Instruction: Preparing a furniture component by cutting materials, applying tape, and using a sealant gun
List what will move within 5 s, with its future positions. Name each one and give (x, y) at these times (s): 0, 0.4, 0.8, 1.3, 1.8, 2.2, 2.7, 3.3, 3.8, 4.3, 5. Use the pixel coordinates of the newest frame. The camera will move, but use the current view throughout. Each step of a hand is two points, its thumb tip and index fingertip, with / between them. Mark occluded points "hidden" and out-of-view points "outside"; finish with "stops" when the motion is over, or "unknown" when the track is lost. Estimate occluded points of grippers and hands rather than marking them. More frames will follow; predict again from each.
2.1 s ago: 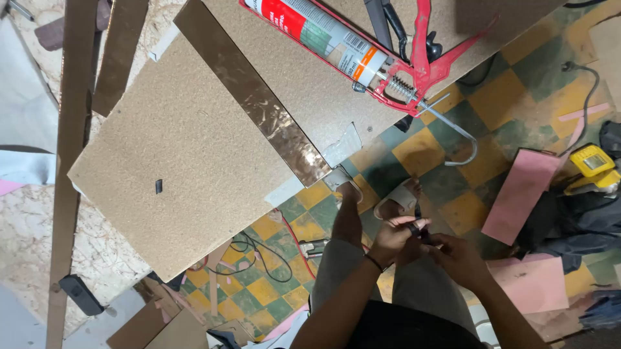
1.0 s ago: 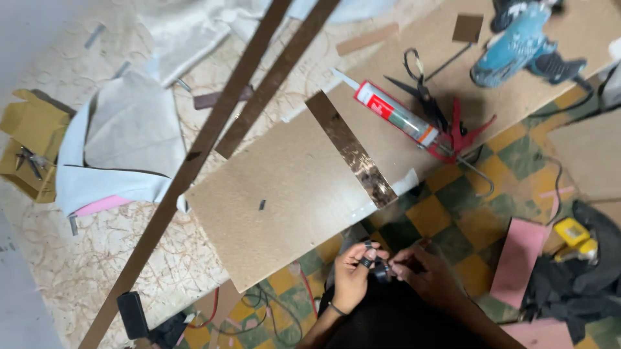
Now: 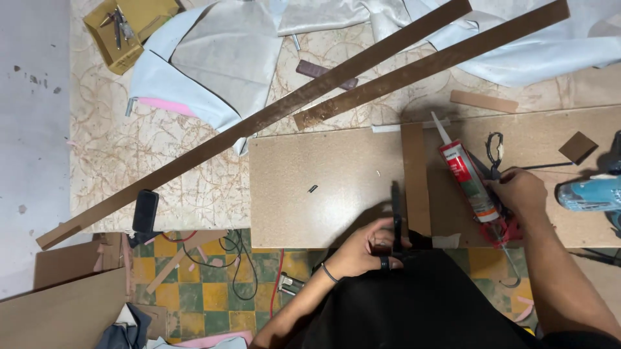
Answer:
black tape roll: (396, 242) (396, 244) (377, 234) (314, 206) (298, 219) (292, 224) (278, 230) (279, 224) (305, 235) (309, 239) (317, 234)
black-handled scissors: (491, 173) (566, 121) (535, 160) (383, 204) (378, 203) (365, 204) (361, 205) (373, 218) (361, 255) (360, 256) (363, 249)
black tape strip: (384, 263) (390, 258) (371, 250) (314, 223) (304, 238) (298, 245) (282, 250) (281, 244) (298, 250) (302, 254) (311, 246)
left hand: (396, 268)/(401, 221) (400, 259)/(401, 234) (382, 249)/(382, 217) (324, 217)/(306, 191) (315, 227)/(289, 201) (307, 234)/(281, 208) (293, 239)/(267, 212) (291, 239)/(269, 206) (310, 252)/(310, 214) (313, 256)/(314, 218) (319, 249)/(314, 204)
right hand: (486, 183)/(503, 189) (552, 121)/(570, 130) (538, 152)/outside (391, 187)/(403, 193) (370, 235)/(388, 182) (373, 234)/(380, 183) (386, 226)/(380, 194) (409, 226)/(391, 209) (409, 236)/(386, 224) (409, 234)/(384, 219) (414, 227)/(389, 208)

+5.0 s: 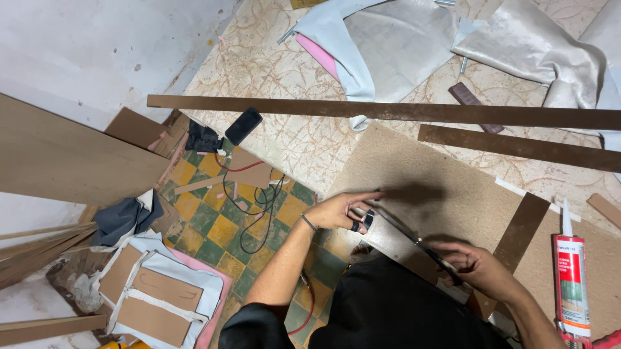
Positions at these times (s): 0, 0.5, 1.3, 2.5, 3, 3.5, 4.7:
black tape roll: (368, 220) (373, 213) (394, 228) (396, 214) (434, 246) (475, 209) (455, 199)
black-handled scissors: (425, 247) (443, 228) (449, 204) stops
long black tape strip: hidden (360, 172) (405, 192) hidden hidden (382, 201) (460, 150)
black tape strip: (355, 226) (369, 227) (387, 243) (400, 226) (414, 244) hidden (462, 210)
left hand: (361, 233)/(382, 195) (363, 230)/(380, 171) (391, 242)/(410, 193) (399, 220)/(386, 172) (415, 239)/(417, 200) (378, 220)/(382, 221) (472, 210)/(475, 182)
right hand: (449, 275)/(435, 245) (448, 266)/(433, 248) (413, 228)/(414, 226) (424, 228)/(425, 230) (434, 226)/(434, 223) (502, 209)/(488, 208) (490, 218)/(492, 192)

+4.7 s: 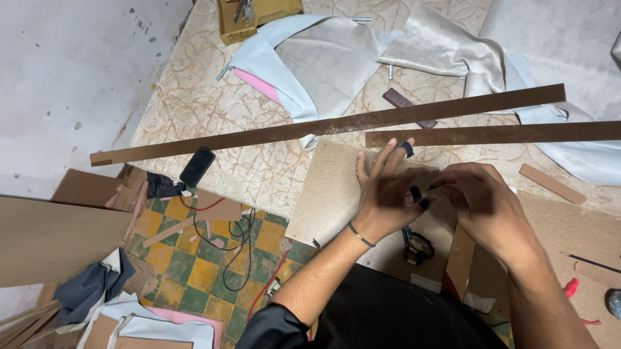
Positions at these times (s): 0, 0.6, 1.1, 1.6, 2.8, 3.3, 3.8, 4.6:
black tape roll: (415, 195) (421, 195) (413, 193) (405, 199) (394, 192) (396, 214) (405, 194) (380, 209)
black-handled scissors: (413, 242) (413, 242) (413, 242) (413, 242) (451, 200) (447, 214) (481, 193) (428, 213)
long black tape strip: (408, 149) (416, 157) (406, 149) (392, 166) (387, 136) (397, 149) (395, 150) (389, 152)
black tape strip: (424, 204) hidden hidden (394, 203) (379, 179) (386, 191) (386, 189) (381, 190)
left hand: (432, 201)/(428, 175) (430, 197)/(420, 163) (401, 192)/(408, 184) (396, 199)/(397, 193) (395, 184)/(390, 176) (393, 193)/(396, 187) (399, 192)/(396, 186) (380, 191)/(390, 187)
right hand: (448, 205)/(444, 181) (453, 204)/(453, 169) (389, 206)/(403, 194) (391, 214)/(397, 200) (471, 243)/(472, 207) (479, 254)/(475, 213) (498, 230)/(504, 202) (455, 247)/(450, 213)

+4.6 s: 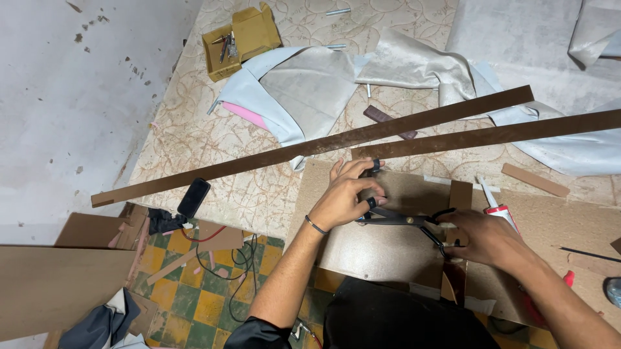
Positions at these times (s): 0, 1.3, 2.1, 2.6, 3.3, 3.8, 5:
black tape roll: (364, 219) (376, 242) stops
black-handled scissors: (419, 221) (412, 227) (379, 216) stops
long black tape strip: (376, 166) (367, 171) (394, 188) (391, 210) (417, 245) (416, 241) (483, 299)
short black tape strip: hidden (381, 191) (405, 211) (458, 227) (465, 267) (471, 269) outside
black tape strip: (372, 203) (365, 203) (388, 224) (383, 240) (397, 265) (405, 280) (456, 314)
left hand: (371, 203)/(380, 199) (379, 204)/(378, 190) (402, 225)/(402, 209) (395, 241)/(393, 196) (415, 295)/(427, 268) (416, 282)/(425, 263) (450, 325)/(483, 324)
right hand: (452, 253)/(444, 219) (425, 248)/(418, 237) (408, 216)/(409, 211) (459, 232)/(463, 225) (438, 297)/(469, 275) (427, 280)/(477, 280) (461, 327)/outside

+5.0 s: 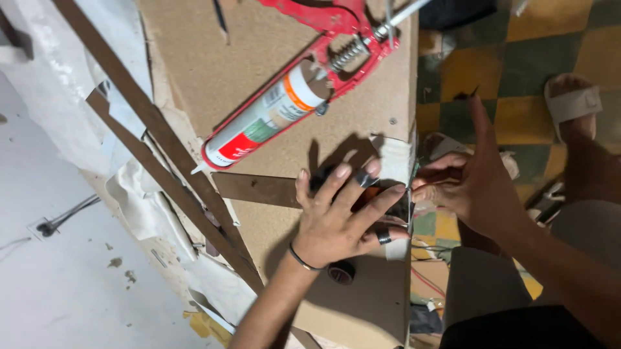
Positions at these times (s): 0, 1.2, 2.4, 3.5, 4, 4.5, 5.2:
long black tape strip: (363, 178) (347, 131) (365, 137) (368, 127) (397, 199) (466, 163) hidden
short black tape strip: (468, 94) (474, 59) (470, 100) (459, 94) (447, 95) hidden hidden
black tape strip: (383, 236) (393, 215) (400, 221) (407, 215) (426, 199) (440, 186) (412, 172)
left hand: (407, 235)/(401, 186) (413, 211)/(393, 171) (411, 194)/(423, 183) (414, 195)/(407, 158) (459, 257)/(445, 239) (439, 170)/(473, 163) (418, 165)/(408, 160)
right hand: (422, 195)/(478, 101) (427, 179)/(468, 74) (425, 201)/(468, 108) (410, 191)/(461, 104) (428, 175)/(451, 104) (491, 149)/(466, 160) (420, 160)/(410, 148)

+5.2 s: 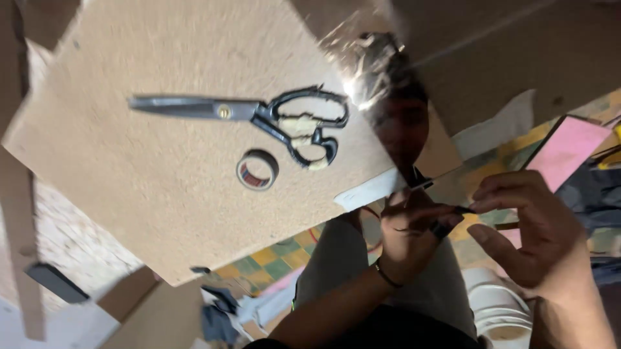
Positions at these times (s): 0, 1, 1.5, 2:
long black tape strip: hidden (388, 170) (403, 163) (414, 181)
black tape strip: (444, 225) (453, 178) (454, 190) (469, 232)
left hand: (454, 222)/(454, 211) (436, 208)/(424, 199) (460, 209)/(441, 198) (481, 267)/(463, 256)
right hand: (474, 229)/(479, 209) (500, 136)/(482, 114) unknown

